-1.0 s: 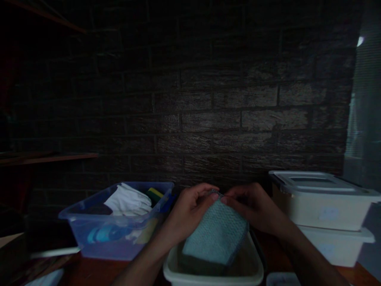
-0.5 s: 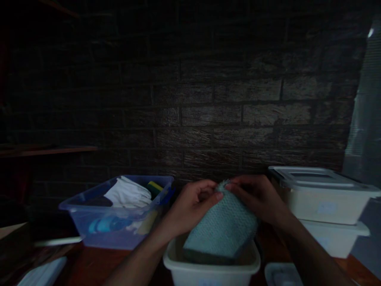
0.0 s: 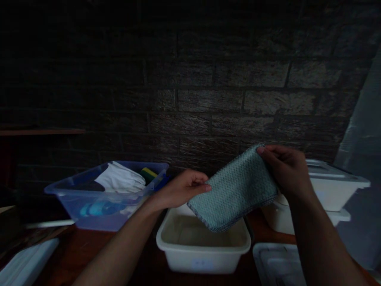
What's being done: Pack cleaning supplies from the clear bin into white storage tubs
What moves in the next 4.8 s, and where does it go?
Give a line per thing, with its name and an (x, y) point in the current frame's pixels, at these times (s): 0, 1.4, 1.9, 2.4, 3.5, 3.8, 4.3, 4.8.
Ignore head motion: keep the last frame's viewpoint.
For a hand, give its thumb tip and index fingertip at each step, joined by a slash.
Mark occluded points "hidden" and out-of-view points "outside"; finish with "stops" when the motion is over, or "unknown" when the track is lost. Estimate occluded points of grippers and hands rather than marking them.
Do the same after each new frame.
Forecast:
teal mesh cleaning cloth: (234, 189) (232, 182) (229, 212) (210, 213) (201, 196) (206, 222) (211, 241) (207, 235)
left hand: (214, 188)/(209, 196) (198, 173)/(198, 169) (219, 180)/(217, 200) (205, 185)/(206, 194) (174, 177)/(173, 189) (187, 199)/(177, 210) (194, 217)/(180, 233) (194, 211)/(186, 223)
right hand: (259, 150)/(259, 152) (256, 153)/(262, 160) (217, 176)/(221, 184) (220, 175)/(207, 179) (224, 184)/(222, 184) (229, 210)/(231, 208) (234, 224)/(238, 225) (222, 216)/(225, 215)

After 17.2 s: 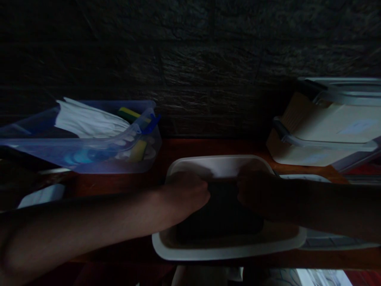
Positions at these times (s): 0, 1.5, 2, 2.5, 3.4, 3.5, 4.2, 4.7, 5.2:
teal mesh cleaning cloth: (221, 211) (226, 216) (227, 216) (228, 217) (219, 197) stops
white fabric gloves: (89, 120) (89, 120) (89, 120) (89, 120) (89, 120) (89, 120) (89, 120) (92, 127) (77, 77)
left hand: (194, 198)/(191, 208) (182, 229)/(179, 240) unknown

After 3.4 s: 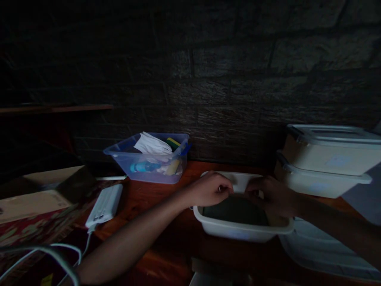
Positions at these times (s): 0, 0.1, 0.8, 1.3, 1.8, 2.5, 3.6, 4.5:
white fabric gloves: (152, 145) (152, 145) (152, 145) (152, 148) (167, 127) (218, 155) (231, 161) (234, 171)
left hand: (228, 192)/(234, 196) (227, 185)/(233, 188) (150, 130)/(149, 127) (146, 140)/(143, 142) (171, 109)/(167, 113) (231, 133)/(228, 123) (231, 141)/(227, 148) (228, 144)/(227, 151)
right hand: (252, 197)/(249, 203) (251, 190)/(247, 195) (188, 143)/(187, 143) (150, 142)/(153, 140) (172, 115)/(179, 108) (226, 137)/(232, 139) (238, 143)/(231, 143) (233, 149)/(237, 158)

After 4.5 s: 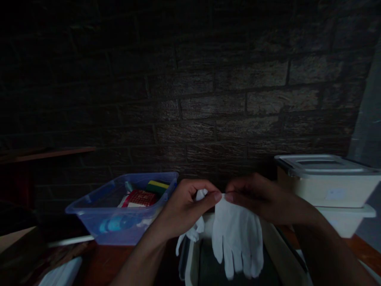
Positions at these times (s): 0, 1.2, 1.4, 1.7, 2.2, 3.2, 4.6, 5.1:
white fabric gloves: (234, 233) (231, 220) (230, 222) (228, 219) (226, 215) (215, 208) (225, 203) (225, 205)
left hand: (222, 194)/(223, 202) (221, 192)/(216, 195) (226, 194)/(221, 197) (219, 185)/(214, 192) (220, 186)/(216, 192) (217, 181)/(215, 187) (213, 179)/(212, 187) (211, 179)/(211, 185)
right hand: (228, 201)/(235, 210) (233, 191)/(235, 203) (230, 197)/(233, 205) (232, 190)/(234, 201) (235, 188)/(234, 196) (240, 187)/(226, 173) (237, 182)/(239, 191) (241, 175)/(238, 189)

